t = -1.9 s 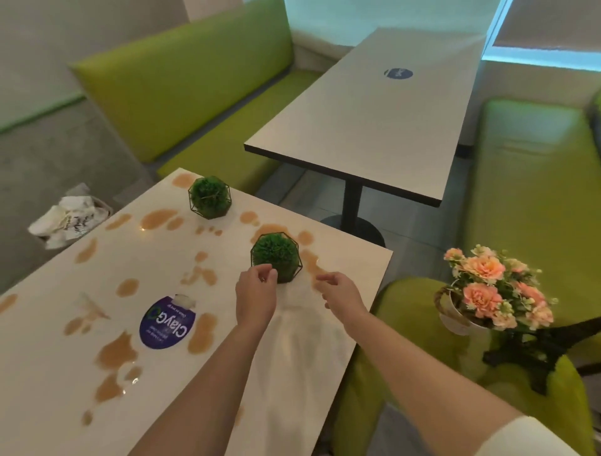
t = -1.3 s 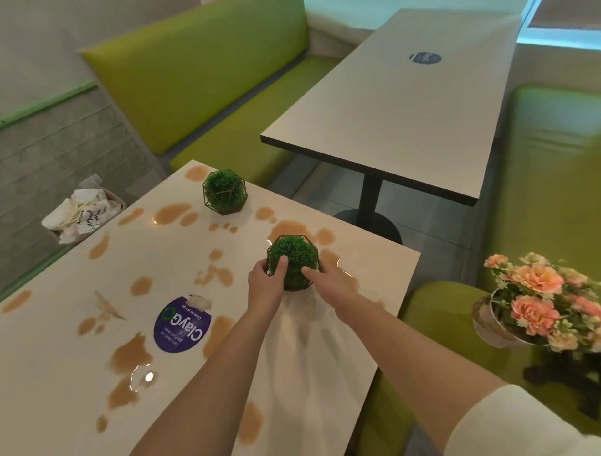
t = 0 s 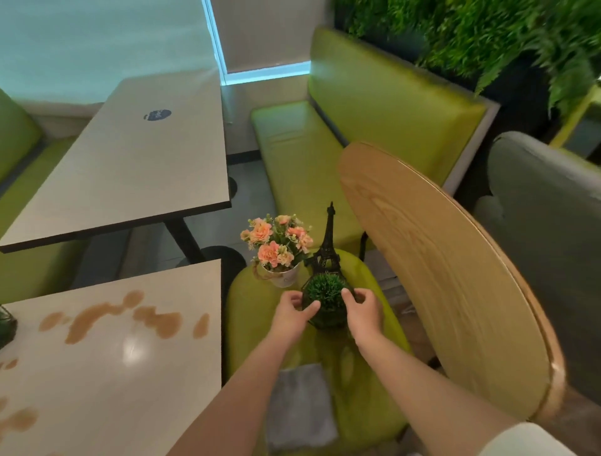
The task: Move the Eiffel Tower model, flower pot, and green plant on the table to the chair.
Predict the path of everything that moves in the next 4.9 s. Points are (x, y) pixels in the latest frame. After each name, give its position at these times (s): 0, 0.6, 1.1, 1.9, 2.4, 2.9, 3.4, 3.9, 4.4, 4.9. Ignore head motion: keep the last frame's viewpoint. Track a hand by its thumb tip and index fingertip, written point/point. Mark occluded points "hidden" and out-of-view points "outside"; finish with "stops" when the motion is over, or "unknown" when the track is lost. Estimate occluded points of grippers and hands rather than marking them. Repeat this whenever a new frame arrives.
left hand: (318, 301)/(301, 295) (325, 309)/(309, 297) (248, 321)/(243, 317) outside unknown
right hand: (345, 286)/(353, 289) (350, 294)/(363, 283) (283, 303)/(277, 288) outside outside outside outside outside outside outside

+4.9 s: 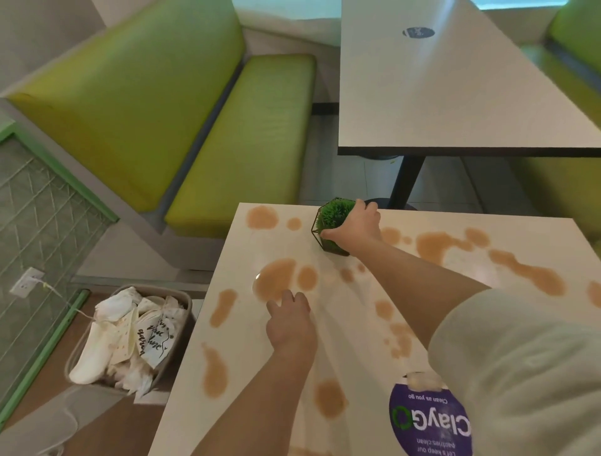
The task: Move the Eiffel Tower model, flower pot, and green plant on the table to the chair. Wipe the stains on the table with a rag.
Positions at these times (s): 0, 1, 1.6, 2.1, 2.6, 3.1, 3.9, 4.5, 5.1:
green plant ball in wire frame: (336, 225) (518, 336) outside outside outside outside outside outside outside
left hand: (301, 333)/(301, 303) (521, 320)/(465, 329) outside outside outside outside outside outside outside
right hand: (320, 232)/(359, 203) (530, 363)/(599, 321) outside outside outside outside outside outside outside

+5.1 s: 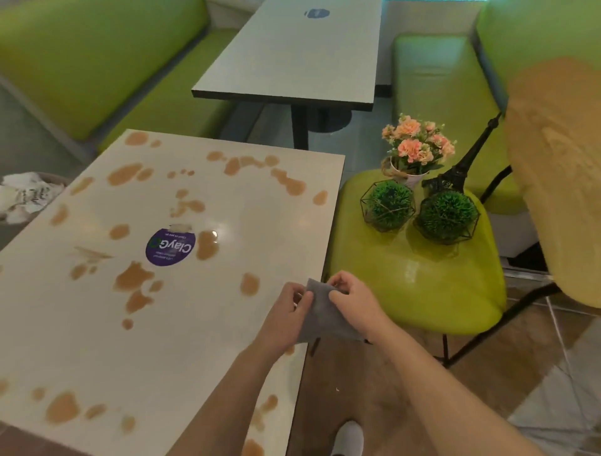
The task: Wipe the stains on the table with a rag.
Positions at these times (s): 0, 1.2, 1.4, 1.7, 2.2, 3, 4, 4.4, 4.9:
gray folded rag: (326, 313) (272, 353) (283, 324) (280, 329) (281, 314) (276, 288) (247, 304) (251, 299) (231, 343)
left hand: (310, 292)/(309, 296) (228, 338)/(203, 317) (226, 338)/(202, 316) (227, 337)/(203, 315) (227, 338)/(204, 315) (227, 337)/(202, 316) (227, 338)/(203, 316) (223, 337)/(203, 315) (171, 387)/(179, 365)
right hand: (331, 293)/(326, 293) (257, 363)/(259, 329) (265, 328)/(273, 297) (263, 332)/(268, 301) (263, 317)/(272, 289) (261, 290)/(260, 266) (232, 314)/(223, 291) (235, 304)/(226, 284) (213, 355)/(200, 331)

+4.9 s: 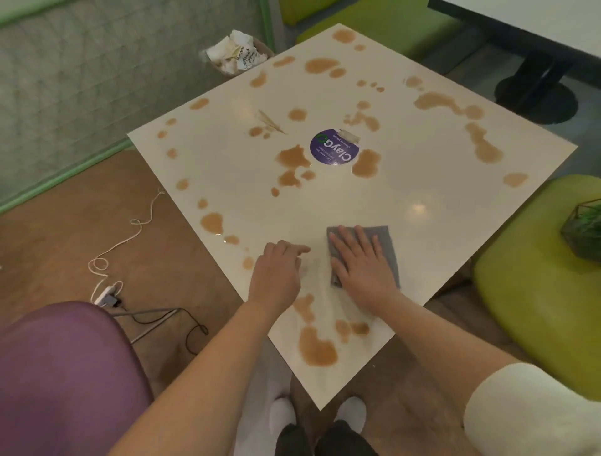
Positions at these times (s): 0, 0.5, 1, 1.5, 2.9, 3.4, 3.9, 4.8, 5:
gray folded rag: (362, 257) (379, 313) (349, 322) (352, 333) (323, 301) (279, 290) (259, 271) (263, 256) (278, 236)
left hand: (296, 257)/(307, 245) (268, 301)/(245, 300) (269, 304)/(234, 298) (268, 303)/(234, 299) (249, 289)/(228, 286) (222, 255)/(209, 254) stops
right hand: (336, 256)/(333, 231) (359, 308)/(354, 281) (320, 317)/(330, 285) (324, 325)/(337, 294) (297, 299)/(298, 271) (254, 291)/(253, 269) (235, 271)/(235, 252) (238, 259)/(240, 236) (256, 236)/(257, 216)

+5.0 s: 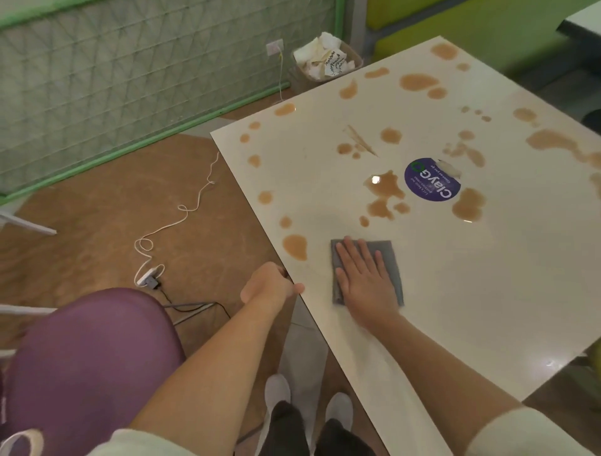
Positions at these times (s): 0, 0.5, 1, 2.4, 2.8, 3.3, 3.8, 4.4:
gray folded rag: (366, 273) (357, 286) (326, 274) (310, 243) (321, 232) (312, 234) (311, 231) (288, 204)
left hand: (303, 285)/(287, 281) (277, 247)/(268, 248) (266, 225)/(253, 223) (268, 226)/(257, 226) (263, 229)/(253, 229) (266, 231)/(250, 230) (250, 188)/(238, 189) (248, 194)/(231, 194)
right hand: (343, 270)/(344, 245) (337, 279)/(338, 258) (305, 268)/(305, 250) (289, 239)/(292, 222) (301, 223)/(309, 206) (293, 226)/(300, 209) (293, 225)/(293, 213) (268, 199)/(270, 186)

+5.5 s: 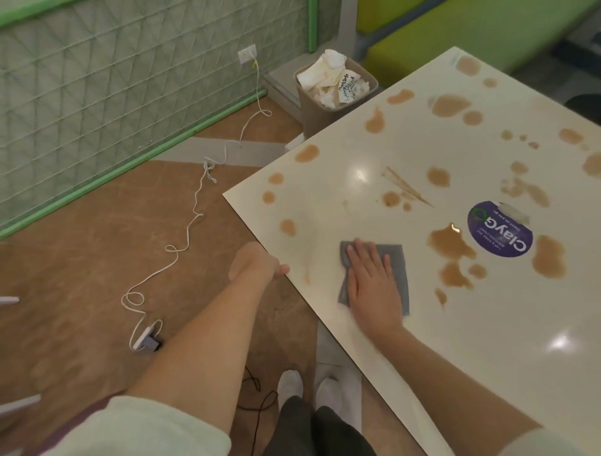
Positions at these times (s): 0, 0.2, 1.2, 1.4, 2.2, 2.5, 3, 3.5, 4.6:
gray folded rag: (374, 276) (335, 299) (295, 243) (327, 232) (294, 220) (292, 232) (296, 226) (303, 222) (290, 189)
left hand: (283, 270)/(271, 273) (286, 271)/(276, 277) (251, 194)/(223, 189) (245, 182)/(231, 187) (248, 189)/(234, 193) (247, 188)/(233, 193) (246, 188)/(232, 195) (247, 191)/(230, 197) (247, 188)/(247, 184)
right hand: (355, 270)/(351, 248) (311, 300)/(301, 277) (273, 240)/(270, 222) (307, 227)/(311, 205) (273, 215)/(278, 196) (272, 224)/(281, 205) (273, 220)/(281, 200) (281, 215)/(289, 197) (273, 177)/(286, 164)

